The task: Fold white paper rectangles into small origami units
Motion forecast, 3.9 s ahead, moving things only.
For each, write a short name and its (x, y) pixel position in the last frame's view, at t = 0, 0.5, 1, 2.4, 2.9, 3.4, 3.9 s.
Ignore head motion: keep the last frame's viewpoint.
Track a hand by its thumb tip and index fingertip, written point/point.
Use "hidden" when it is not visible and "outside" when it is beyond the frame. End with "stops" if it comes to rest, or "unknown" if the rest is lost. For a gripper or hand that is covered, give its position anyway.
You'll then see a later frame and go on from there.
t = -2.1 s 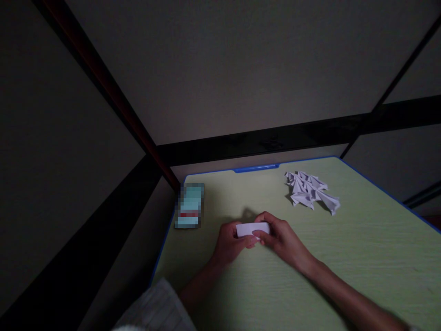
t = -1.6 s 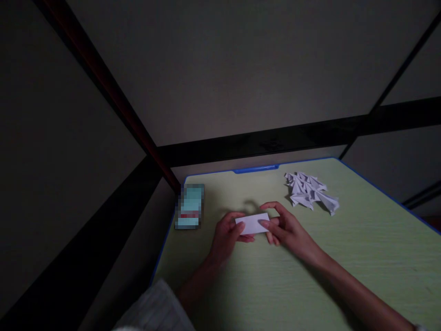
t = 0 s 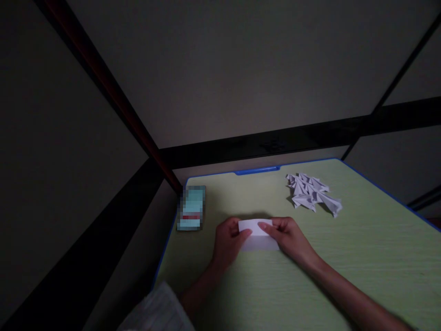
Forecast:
white folded paper: (258, 234) (258, 236) (254, 236) (249, 234) (247, 235) (254, 247) (254, 246)
left hand: (252, 230)/(247, 229) (253, 233)/(253, 227) (250, 230)/(248, 222) (240, 219)/(245, 224) (246, 223)/(245, 227) (250, 227)/(252, 233) (249, 227)/(252, 233)
right hand: (259, 225)/(268, 240) (256, 228)/(262, 238) (255, 231)/(261, 244) (263, 240)/(247, 241) (260, 244)/(243, 242) (256, 235)/(251, 259) (255, 237)/(254, 264)

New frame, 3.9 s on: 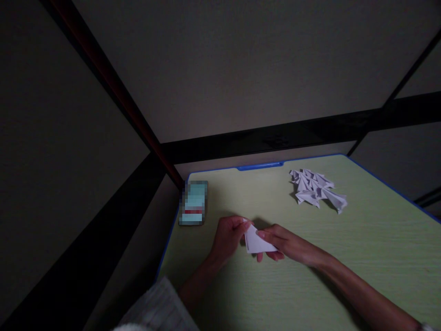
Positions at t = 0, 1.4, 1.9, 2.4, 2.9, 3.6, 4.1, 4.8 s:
white folded paper: (256, 241) (261, 239) (264, 240) (265, 238) (265, 238) (269, 234) (272, 227) (274, 237)
left hand: (252, 222)/(255, 228) (259, 224)/(264, 247) (261, 227)/(264, 251) (261, 227)/(264, 252) (262, 228)/(266, 249) (262, 228)/(264, 249) (264, 230)/(259, 246) (266, 241)/(267, 247)
right hand: (258, 232)/(257, 259) (263, 220)/(267, 232) (259, 222)/(268, 233) (263, 219)/(266, 232) (261, 217)/(264, 230) (265, 213)/(268, 227) (268, 212)/(276, 224) (263, 218)/(270, 236)

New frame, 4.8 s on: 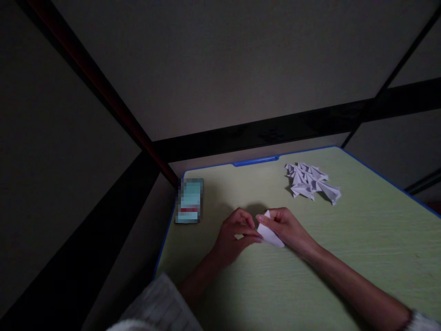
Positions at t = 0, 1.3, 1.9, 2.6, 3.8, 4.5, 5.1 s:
white folded paper: (269, 232) (257, 236) (256, 228) (256, 221) (255, 225) (259, 234) (253, 222)
left hand: (261, 237)/(262, 242) (256, 227)/(251, 231) (257, 225)/(256, 227) (268, 235)/(265, 229) (253, 225)/(254, 216) (259, 236)/(250, 236) (252, 227)/(246, 219)
right hand: (257, 214)/(265, 231) (250, 226)/(258, 235) (256, 217)/(257, 226) (261, 211)/(260, 215) (260, 212)/(257, 210) (259, 214)/(258, 216) (258, 224)/(257, 228)

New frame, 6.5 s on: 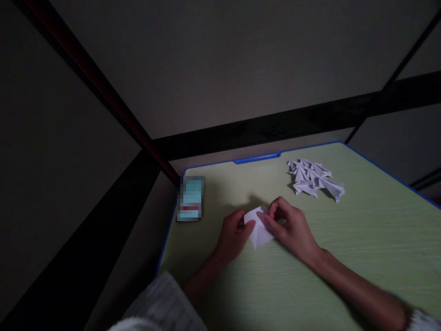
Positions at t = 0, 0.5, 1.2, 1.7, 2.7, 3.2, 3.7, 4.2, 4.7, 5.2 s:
white folded paper: (259, 228) (271, 247) (267, 248) (267, 246) (253, 223) (255, 225) (264, 230) (261, 236) (265, 246) (259, 248)
left hand: (256, 222)/(251, 226) (272, 244)/(257, 238) (269, 243)/(254, 239) (267, 242)/(257, 238) (231, 211)/(232, 213) (246, 212)/(241, 210) (251, 220)/(255, 213) (253, 220)/(249, 215) (254, 223)/(253, 228) (257, 222)/(254, 226)
right hand: (262, 215)/(272, 218) (254, 230)/(267, 234) (260, 235)/(263, 238) (263, 236)/(262, 239) (267, 214)/(261, 213) (258, 220)/(264, 223) (260, 212)/(257, 212) (258, 219)/(255, 220) (253, 220)/(260, 223) (253, 223)/(254, 220)

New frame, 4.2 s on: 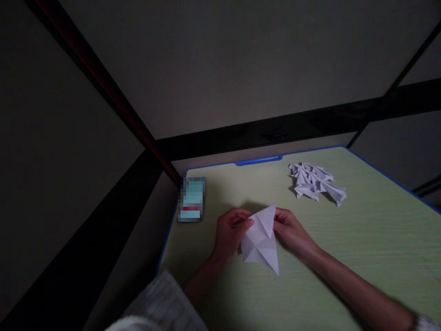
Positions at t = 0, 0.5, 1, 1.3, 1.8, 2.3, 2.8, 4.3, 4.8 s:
white folded paper: (261, 238) (265, 248) (259, 250) (259, 249) (260, 241) (258, 243) (258, 242) (260, 236) (263, 240)
left hand: (253, 221)/(250, 217) (254, 225)/(254, 230) (258, 224)/(255, 227) (255, 221)/(257, 224) (256, 225)/(255, 216) (250, 224)/(251, 218) (248, 224)/(252, 217) (248, 217)/(250, 228) (257, 224)/(261, 227)
right hand: (259, 221)/(256, 222) (254, 222)/(261, 225) (253, 225)/(255, 222) (256, 224)/(258, 222) (260, 218)/(263, 219) (269, 227)/(253, 225) (274, 226)/(257, 226) (268, 220)/(259, 213) (268, 221)/(265, 226)

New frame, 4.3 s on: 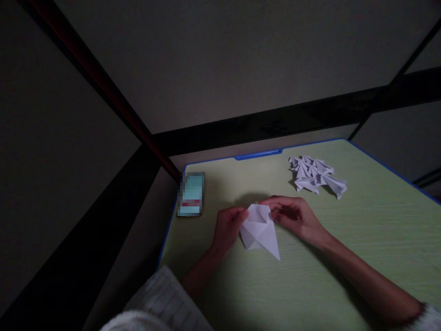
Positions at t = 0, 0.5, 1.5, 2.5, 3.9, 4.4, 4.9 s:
white folded paper: (260, 229) (263, 233) (256, 235) (257, 235) (251, 210) (256, 205) (256, 211)
left hand: (248, 211)/(250, 222) (257, 218)/(261, 221) (254, 214)/(254, 215) (255, 217)/(255, 217) (239, 203)/(236, 207) (262, 217)/(266, 225) (250, 210)/(249, 219)
right hand: (268, 214)/(259, 207) (268, 215)/(265, 220) (257, 217)/(259, 223) (257, 215)/(257, 219) (257, 222)/(259, 200) (257, 214)/(263, 200) (254, 216)/(258, 203)

